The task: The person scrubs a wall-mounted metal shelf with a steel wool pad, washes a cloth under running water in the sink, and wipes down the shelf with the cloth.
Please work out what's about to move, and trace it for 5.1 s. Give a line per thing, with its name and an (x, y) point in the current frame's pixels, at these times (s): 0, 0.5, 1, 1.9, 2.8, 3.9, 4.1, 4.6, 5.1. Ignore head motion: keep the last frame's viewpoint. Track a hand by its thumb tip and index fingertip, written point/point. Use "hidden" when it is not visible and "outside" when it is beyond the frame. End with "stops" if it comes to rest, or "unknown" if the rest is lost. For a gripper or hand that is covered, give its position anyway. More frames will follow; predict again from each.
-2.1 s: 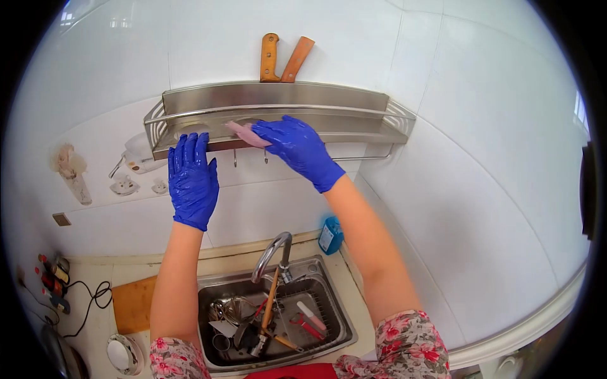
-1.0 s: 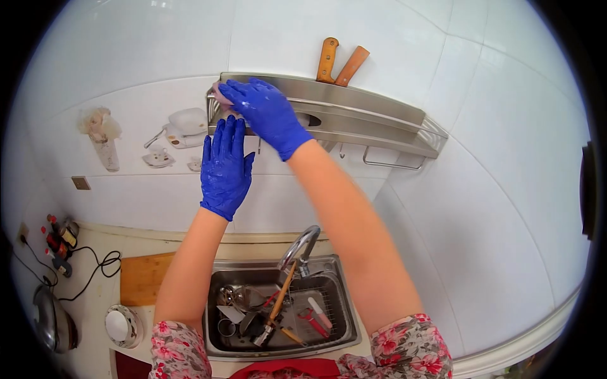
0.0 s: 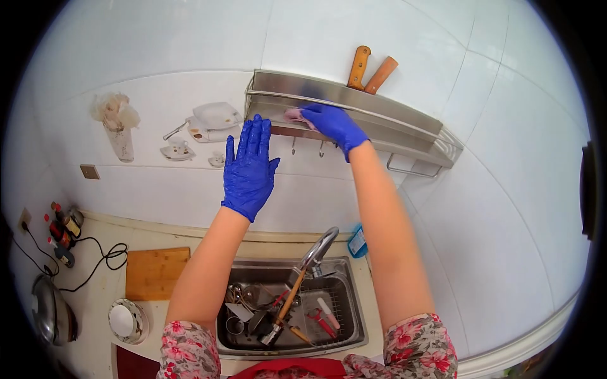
pink cleaning cloth: (297, 116) (253, 112) (350, 130) (330, 117) (271, 109) (254, 92) (266, 92) (352, 108) (366, 127)
right hand: (301, 112)/(294, 119) (270, 136)/(255, 118) (366, 150)/(353, 129) (316, 98)/(318, 97) (263, 107)/(267, 103) (273, 102)/(265, 89) (290, 103)/(282, 87) (373, 122)/(367, 107) (382, 144)/(382, 129)

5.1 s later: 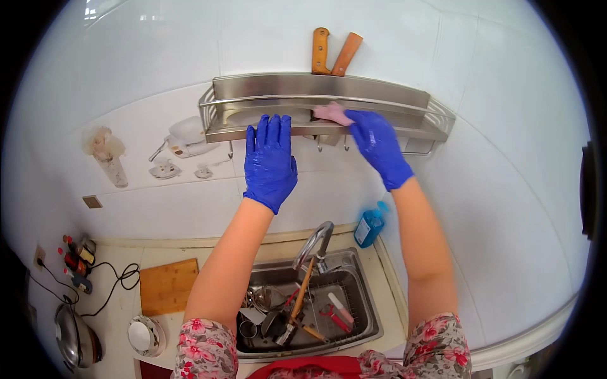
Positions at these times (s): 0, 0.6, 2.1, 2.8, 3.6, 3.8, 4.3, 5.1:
pink cleaning cloth: (332, 114) (410, 117) (363, 79) (380, 81) (415, 113) (387, 105) (416, 110) (423, 110)
left hand: (286, 157)/(287, 117) (299, 157)/(296, 115) (331, 157)/(334, 117) (330, 157)/(336, 116) (355, 126)/(366, 88) (352, 131)/(358, 94) (352, 129)/(358, 93) (354, 130)/(353, 93)
right hand: (354, 128)/(351, 112) (416, 118)/(416, 122) (366, 86)/(367, 73) (374, 84)/(371, 81) (420, 130)/(420, 108) (394, 119)/(394, 95) (422, 119)/(424, 100) (429, 114)/(428, 99)

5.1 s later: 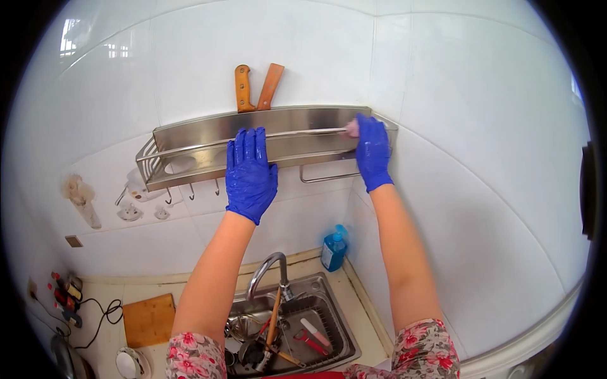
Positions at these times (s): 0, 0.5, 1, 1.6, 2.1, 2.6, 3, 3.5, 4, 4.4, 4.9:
pink cleaning cloth: (353, 128) (316, 139) (362, 107) (371, 120) (396, 57) (410, 75) (392, 154) (389, 152) (378, 111) (353, 107) (329, 107)
left hand: (272, 164)/(262, 129) (277, 167)/(279, 128) stops
right hand: (360, 131)/(357, 116) (332, 146)/(324, 126) (358, 107)/(368, 101) (372, 121)/(377, 114) (403, 58)/(404, 52) (421, 85)/(417, 77) (397, 161)/(394, 150) (388, 155)/(393, 149) (385, 103)/(388, 105) (349, 104)/(353, 102) (329, 106)/(336, 112)

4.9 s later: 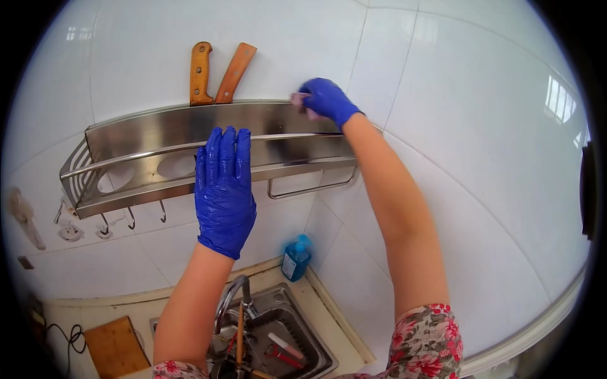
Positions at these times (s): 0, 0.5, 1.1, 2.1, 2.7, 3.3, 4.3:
pink cleaning cloth: (304, 104) (327, 102) (315, 90) (339, 125) (345, 134) (338, 132) (305, 130)
left hand: (234, 179)/(248, 131) (234, 183)/(249, 132) (234, 182)/(249, 132) (233, 181)/(248, 131) (233, 181)/(249, 131) (305, 190)/(317, 160) (299, 167)/(304, 153)
right hand: (305, 102)/(312, 110) (325, 99)/(330, 100) (310, 78)/(310, 80) (345, 126)/(342, 122) (351, 143)/(344, 139) (334, 124)/(332, 128) (308, 132)/(306, 134)

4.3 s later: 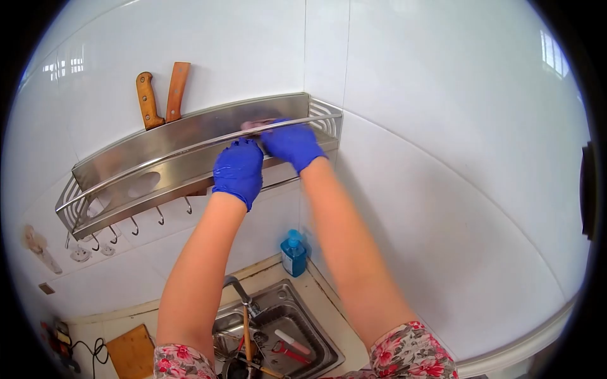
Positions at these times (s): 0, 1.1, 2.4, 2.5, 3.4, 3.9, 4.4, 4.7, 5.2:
pink cleaning cloth: (258, 127) (277, 127) (312, 136) (308, 133) (321, 156) (309, 110) (310, 110) (330, 113) (332, 115)
left hand: (253, 166)/(255, 151) (260, 170)/(250, 148) (256, 173)/(244, 160) (255, 171)/(242, 158) (255, 172)/(245, 157) (256, 175)/(244, 158) stops
right hand: (258, 128)/(262, 130) (267, 131)/(277, 123) (329, 137)/(325, 128) (323, 139)/(319, 132) (313, 141)/(317, 139) (311, 107)/(312, 104) (314, 100)/(311, 97) (322, 97)/(319, 96) (321, 104)/(320, 96)

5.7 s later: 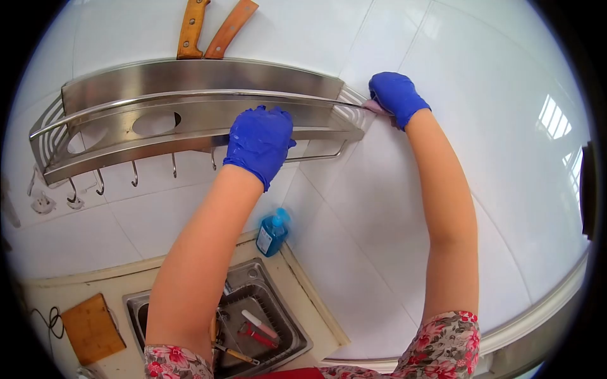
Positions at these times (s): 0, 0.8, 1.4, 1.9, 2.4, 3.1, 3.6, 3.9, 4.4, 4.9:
pink cleaning cloth: (377, 108) (357, 98) (360, 109) (344, 130) (348, 129) (306, 123) (194, 126) (174, 153) (170, 132) (223, 143)
left hand: (289, 141)/(282, 123) (288, 141)/(282, 121) (287, 141)/(284, 119) (287, 140)/(283, 123) (272, 147)/(284, 119) (214, 168)/(211, 122) (136, 188)/(119, 139) (114, 195)/(97, 147) (118, 195)/(93, 146) (122, 194)/(94, 145)
right hand: (376, 102)/(378, 95) (352, 83)/(356, 80) (359, 101)/(367, 99) (342, 136)/(344, 124) (352, 127)/(347, 124) (305, 126)/(303, 119) (186, 139)/(188, 128) (131, 153)/(134, 139) (174, 155)/(168, 130) (218, 137)/(224, 124)

